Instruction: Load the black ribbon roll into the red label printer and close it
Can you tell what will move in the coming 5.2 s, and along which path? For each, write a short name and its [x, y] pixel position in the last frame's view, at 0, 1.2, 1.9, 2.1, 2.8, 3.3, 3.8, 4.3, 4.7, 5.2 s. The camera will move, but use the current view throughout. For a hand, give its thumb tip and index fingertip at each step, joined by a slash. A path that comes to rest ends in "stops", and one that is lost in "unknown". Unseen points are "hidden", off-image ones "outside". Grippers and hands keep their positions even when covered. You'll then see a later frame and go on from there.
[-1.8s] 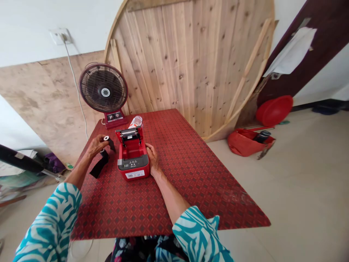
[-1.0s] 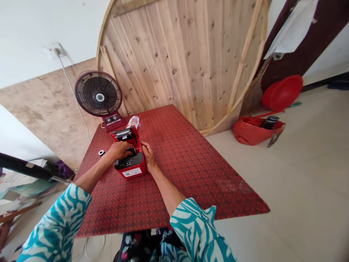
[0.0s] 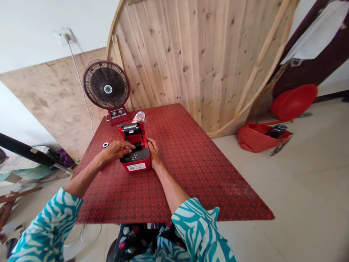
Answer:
left hand: [133, 150]/[136, 150] [137, 151]/[140, 150] [137, 150]/[141, 149] [136, 153]/[140, 149] [136, 154]/[140, 153] [137, 163]/[141, 162] [138, 169]/[144, 161] [137, 174]/[143, 164] [123, 166]/[123, 158] [123, 148]/[122, 144]

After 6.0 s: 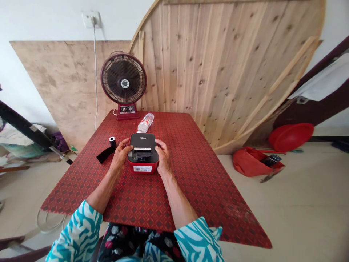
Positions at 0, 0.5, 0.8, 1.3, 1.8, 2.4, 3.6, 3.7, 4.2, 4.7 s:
black ribbon roll with white core: hidden hidden hidden hidden [142, 146] [143, 146] [123, 129] [122, 129] [124, 134] [124, 133]

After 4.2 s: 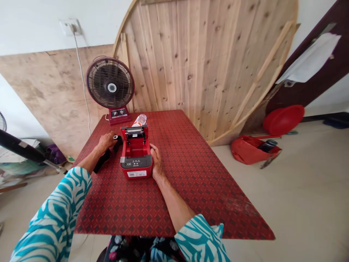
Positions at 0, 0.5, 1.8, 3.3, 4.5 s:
black ribbon roll with white core: [106, 154] [104, 150] [139, 151] [136, 154] hidden
left hand: [117, 140]/[116, 135] [105, 152]/[106, 144] [135, 152]/[139, 149] [134, 167]/[136, 167] [123, 152]/[122, 145]

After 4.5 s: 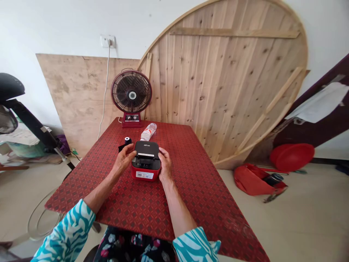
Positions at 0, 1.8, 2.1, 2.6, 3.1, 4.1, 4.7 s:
black ribbon roll with white core: hidden [146, 156] [146, 156] [146, 154] [150, 153] [113, 146] [115, 146]
left hand: [136, 151]/[134, 145] [134, 159]/[136, 149] [134, 157]/[136, 148] [146, 155]/[149, 156] [145, 154]/[150, 152] [113, 147]/[112, 141] [127, 142]/[128, 140]

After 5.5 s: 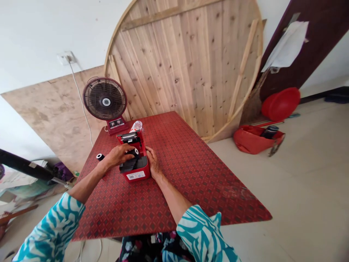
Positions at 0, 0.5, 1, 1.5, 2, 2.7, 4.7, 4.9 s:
left hand: [133, 156]/[137, 152] [137, 157]/[140, 157] [133, 160]/[135, 158] [134, 169]/[135, 168] [133, 175]/[136, 171] [119, 161]/[121, 153] [124, 166]/[126, 152] [124, 166]/[126, 152]
right hand: [148, 151]/[145, 147] [147, 151]/[145, 147] [148, 151]/[145, 148] [148, 151]/[145, 147] [145, 135]/[143, 133] [144, 150]/[144, 145] [149, 152]/[147, 149] [149, 152]/[147, 149]

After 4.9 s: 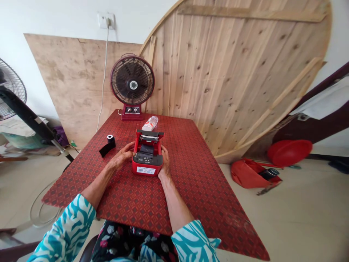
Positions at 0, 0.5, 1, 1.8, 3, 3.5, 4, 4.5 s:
black ribbon roll with white core: [147, 149] [147, 149] [147, 146] [150, 147] [133, 135] stops
black ribbon roll with white core: [111, 140] [111, 140] [111, 140] [111, 140] [111, 140] [110, 137] [148, 144] [148, 145]
left hand: [134, 154]/[138, 141] [138, 143]/[140, 138] [147, 144]/[149, 145] [147, 150]/[151, 149] [109, 133]/[108, 130] [114, 139]/[112, 134] [150, 149]/[151, 145] [147, 149]/[150, 146]

